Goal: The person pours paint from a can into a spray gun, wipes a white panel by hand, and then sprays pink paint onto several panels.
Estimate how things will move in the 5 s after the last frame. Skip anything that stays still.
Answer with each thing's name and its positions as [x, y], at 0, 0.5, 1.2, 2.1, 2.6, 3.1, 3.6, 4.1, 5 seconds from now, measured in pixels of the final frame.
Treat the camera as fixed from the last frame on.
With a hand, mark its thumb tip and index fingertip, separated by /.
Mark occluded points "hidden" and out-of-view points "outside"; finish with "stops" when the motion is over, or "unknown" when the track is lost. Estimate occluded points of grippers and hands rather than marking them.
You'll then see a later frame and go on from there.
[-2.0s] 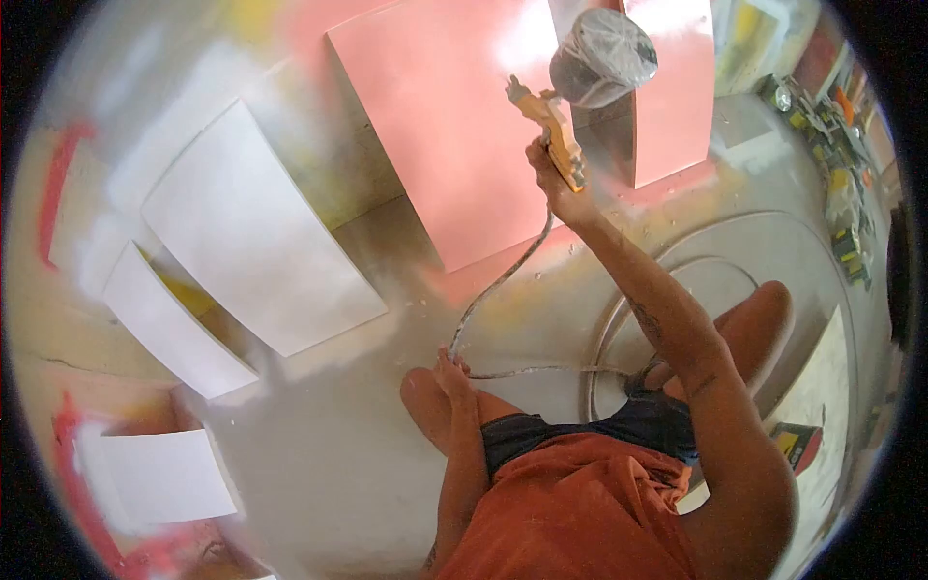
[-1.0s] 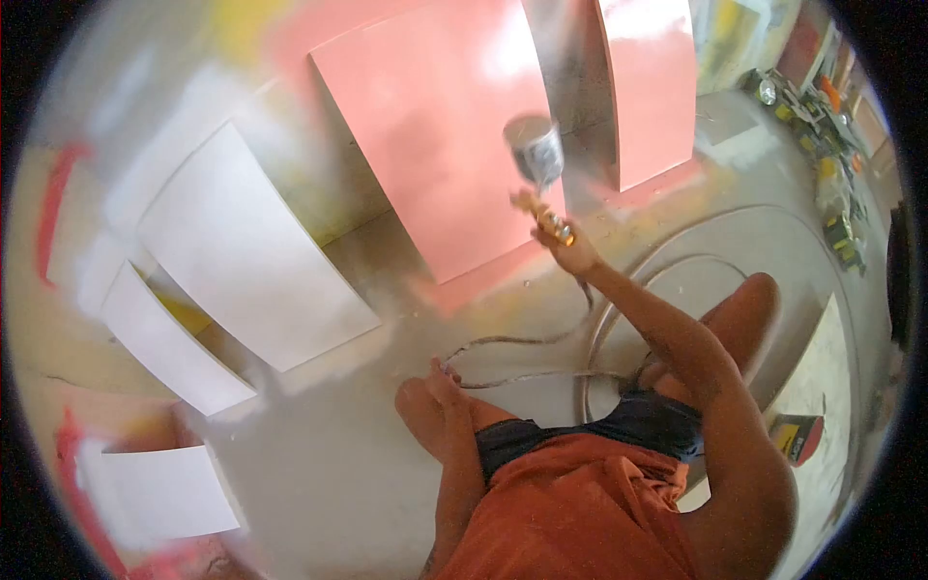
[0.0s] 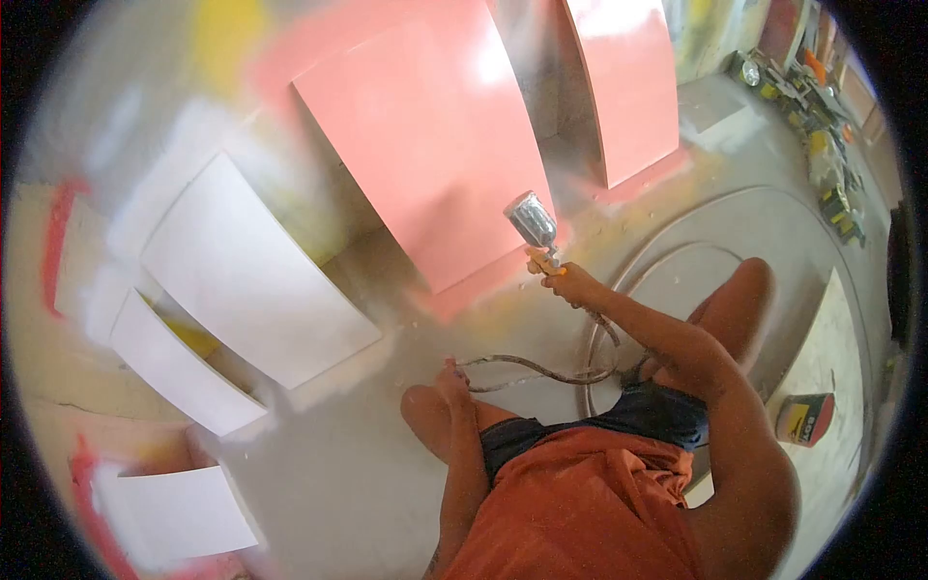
orange spray gun with metal cup: [541, 246] [555, 110] [569, 86] [593, 95] [574, 190] [583, 149] [582, 101] [595, 202] [617, 28]
paint-stained air hose: [496, 358] [481, 318] [497, 311] [501, 310] [523, 340] [503, 326] [517, 314] [533, 330] [512, 299]
left hand: [451, 371]/[461, 383] [452, 364]/[465, 377] [472, 351]/[483, 368] [486, 354]/[475, 362] [483, 349]/[483, 364] [477, 373]/[469, 364] [488, 348]/[500, 368] [496, 349]/[498, 365] [504, 348]/[509, 352]
right hand: [541, 284]/[548, 287] [529, 153]/[535, 164] [544, 131]/[549, 141] [564, 132]/[565, 142] [573, 226]/[570, 217] [571, 184]/[573, 189] [568, 140]/[570, 142] [589, 245]/[592, 247] [593, 49]/[592, 63]

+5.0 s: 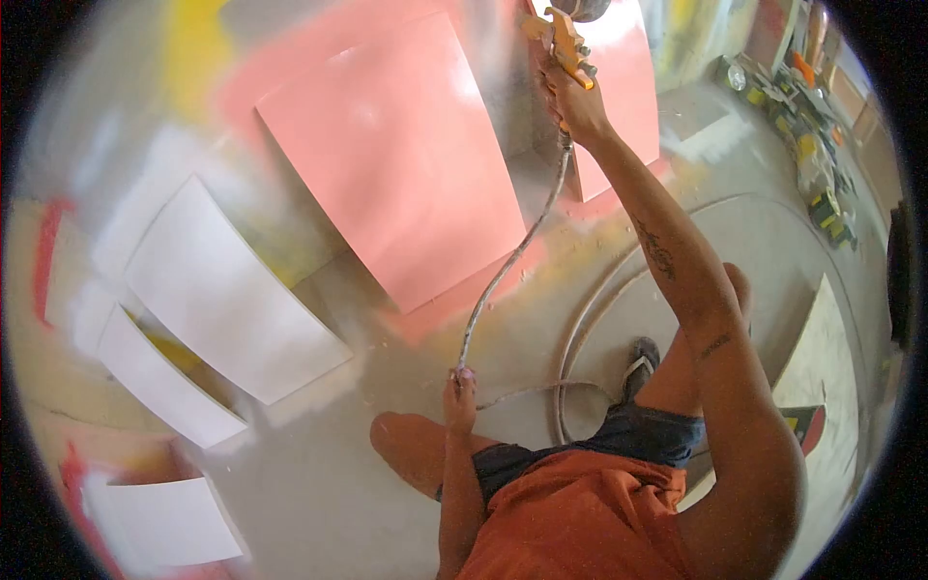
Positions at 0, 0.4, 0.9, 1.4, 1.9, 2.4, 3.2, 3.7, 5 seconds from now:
orange spray gun with metal cup: [570, 32] [591, 213] [605, 218] [566, 243] [541, 245] [534, 271] [327, 421] [374, 365] [187, 234]
paint-stained air hose: [473, 322] [484, 355] [484, 366] [487, 361] [534, 366] [499, 422] [410, 454] [354, 444] [321, 380]
left hand: [464, 372]/[470, 375] [450, 374]/[451, 372] [444, 372]/[439, 375] [457, 366]/[449, 371] [540, 379]/[524, 390] [498, 434]/[488, 437] [383, 451]/[389, 452] [332, 423]/[337, 425] [308, 399]/[315, 393]
right hand: [543, 58]/[543, 73] [582, 250]/[583, 253] [582, 276]/[578, 263] [546, 289]/[544, 284] [539, 276]/[535, 263] [508, 315]/[509, 308] [306, 430]/[318, 416] [359, 385]/[371, 387] [201, 263]/[213, 257]

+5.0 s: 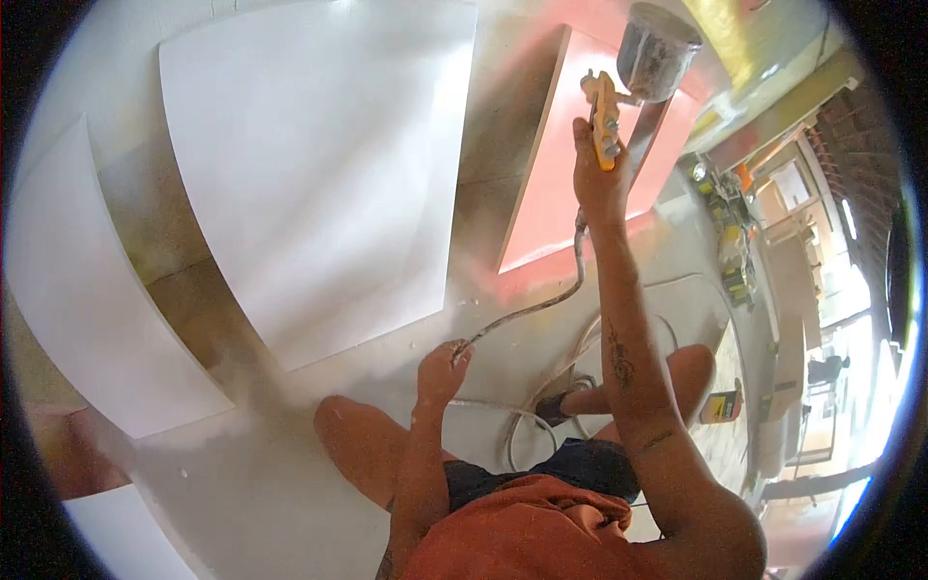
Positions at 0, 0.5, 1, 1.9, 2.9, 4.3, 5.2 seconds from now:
orange spray gun with metal cup: [621, 94] [625, 86] [542, 260] [571, 188] [559, 220] [769, 214] [752, 285]
paint-stained air hose: [496, 323] [471, 315] [433, 358] [437, 344] [443, 341] [485, 359] [717, 420]
left hand: [470, 349]/[462, 344] [427, 335]/[430, 348] [391, 343]/[395, 365] [391, 343]/[391, 362] [398, 335]/[403, 357] [444, 379]/[443, 391] [702, 261]/[694, 315]
right hand: [582, 125]/[580, 129] [588, 110]/[588, 127] [517, 287]/[520, 294] [536, 215]/[537, 224] [530, 250]/[533, 258] [747, 238]/[730, 233] [744, 361]/[739, 338]

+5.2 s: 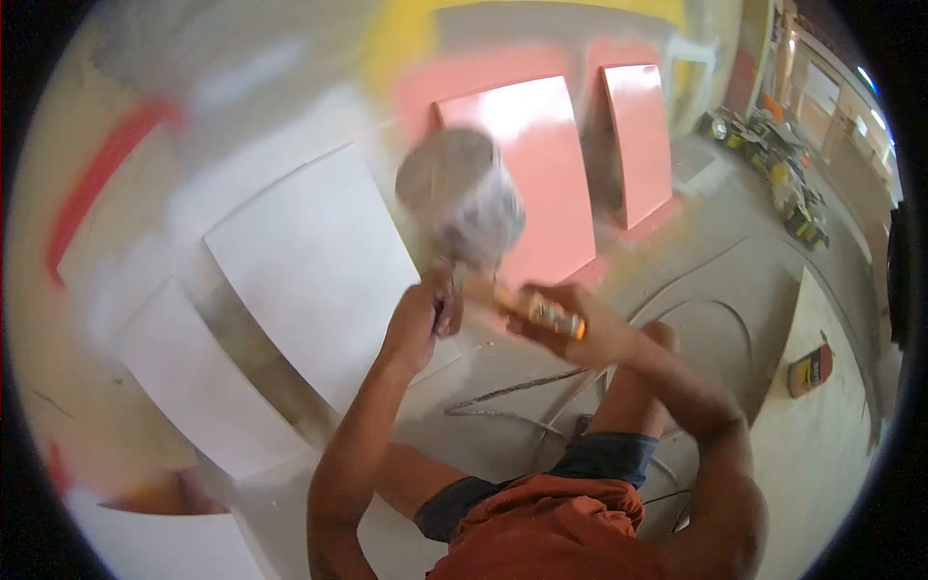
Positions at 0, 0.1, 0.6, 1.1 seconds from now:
orange spray gun with metal cup: [486, 261] [499, 171] [500, 30] [532, 34]
paint-stained air hose: [496, 393] [499, 385] [512, 346] [530, 348]
left hand: [440, 265]/[448, 306] [446, 300]/[473, 319] [499, 394]/[498, 402] [517, 390]/[516, 404]
right hand: [521, 332]/[512, 312] [517, 244]/[502, 225] [491, 56]/[497, 61] [520, 52]/[524, 60]

